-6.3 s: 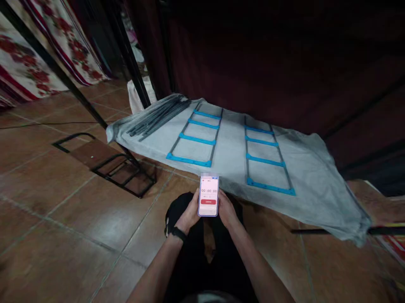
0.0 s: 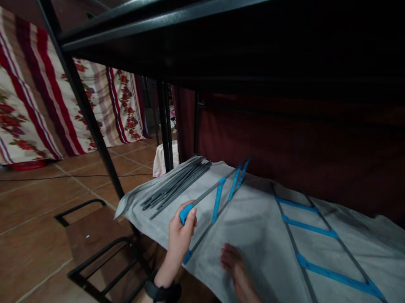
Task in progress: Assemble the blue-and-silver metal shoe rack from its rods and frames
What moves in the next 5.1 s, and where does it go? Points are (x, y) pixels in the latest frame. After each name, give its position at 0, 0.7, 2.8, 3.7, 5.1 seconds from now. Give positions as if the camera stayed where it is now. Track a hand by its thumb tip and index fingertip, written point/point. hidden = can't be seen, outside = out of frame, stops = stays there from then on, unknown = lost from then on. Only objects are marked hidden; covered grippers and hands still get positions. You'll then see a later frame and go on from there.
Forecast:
blue-and-silver ladder-shaped side frame: (218, 200) (210, 196) (201, 197) (214, 197) (212, 196)
silver metal rod: hidden hidden (221, 154) (295, 221) (308, 212)
left hand: (196, 212)/(195, 207) (183, 207)/(187, 209) (173, 211)/(177, 221) (174, 206)/(172, 194) (248, 165)/(243, 165)

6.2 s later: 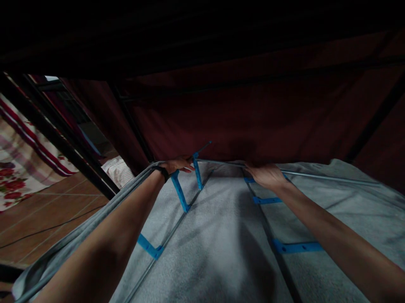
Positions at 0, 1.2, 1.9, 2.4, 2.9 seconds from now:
right hand: (248, 170)/(245, 164) (244, 168)/(245, 173) (260, 173)/(250, 161) (262, 173)/(255, 166) (261, 179)/(250, 167)

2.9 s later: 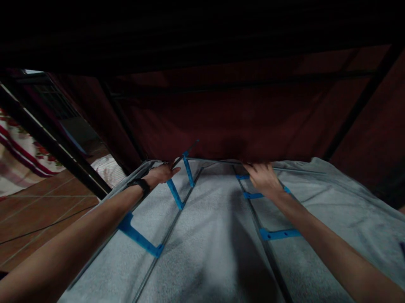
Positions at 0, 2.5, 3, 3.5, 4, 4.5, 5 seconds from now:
blue-and-silver ladder-shaped side frame: hidden (133, 234) (138, 234) (143, 224) (144, 220) stops
silver metal rod: (266, 167) (246, 175) (258, 172) (263, 178) (263, 166) (261, 161) (255, 158)
silver metal rod: hidden hidden (180, 211) (251, 212) (262, 207) (259, 200) (258, 193)

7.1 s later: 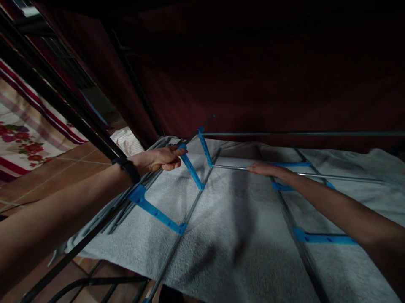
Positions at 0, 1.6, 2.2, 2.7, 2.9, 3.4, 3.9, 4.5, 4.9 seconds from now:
silver metal rod: (297, 134) (292, 137) (287, 134) (286, 135) (290, 136) (297, 135) (299, 129) stops
silver metal rod: hidden (293, 175) (289, 153) (291, 161) (290, 164) (283, 168) (271, 171) (257, 175) (259, 177)
left hand: (188, 151)/(188, 155) (197, 148)/(199, 150) (192, 150)/(195, 150) (193, 150)/(196, 150) (192, 150)/(195, 150) stops

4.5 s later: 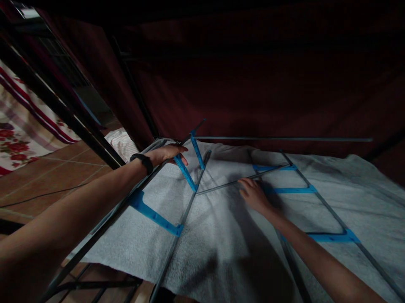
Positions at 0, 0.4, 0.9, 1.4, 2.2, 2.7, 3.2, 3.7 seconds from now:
silver metal rod: (283, 139) (285, 138) (279, 140) (272, 134) (267, 135) (261, 130) (261, 132) (259, 138)
silver metal rod: (248, 178) (249, 179) (276, 175) (273, 175) (271, 157) (268, 155) (270, 166) (267, 169)
left hand: (190, 150)/(188, 150) (189, 151)/(188, 151) (189, 151)/(188, 151) (187, 151)/(187, 150) (184, 154)/(188, 151) stops
right hand: (244, 191)/(239, 183) (219, 188)/(216, 190) (221, 170)/(222, 171) (219, 171)/(220, 172) (219, 167)/(219, 168) (216, 166)/(217, 167) (217, 168)/(218, 171) (217, 169)/(217, 173)

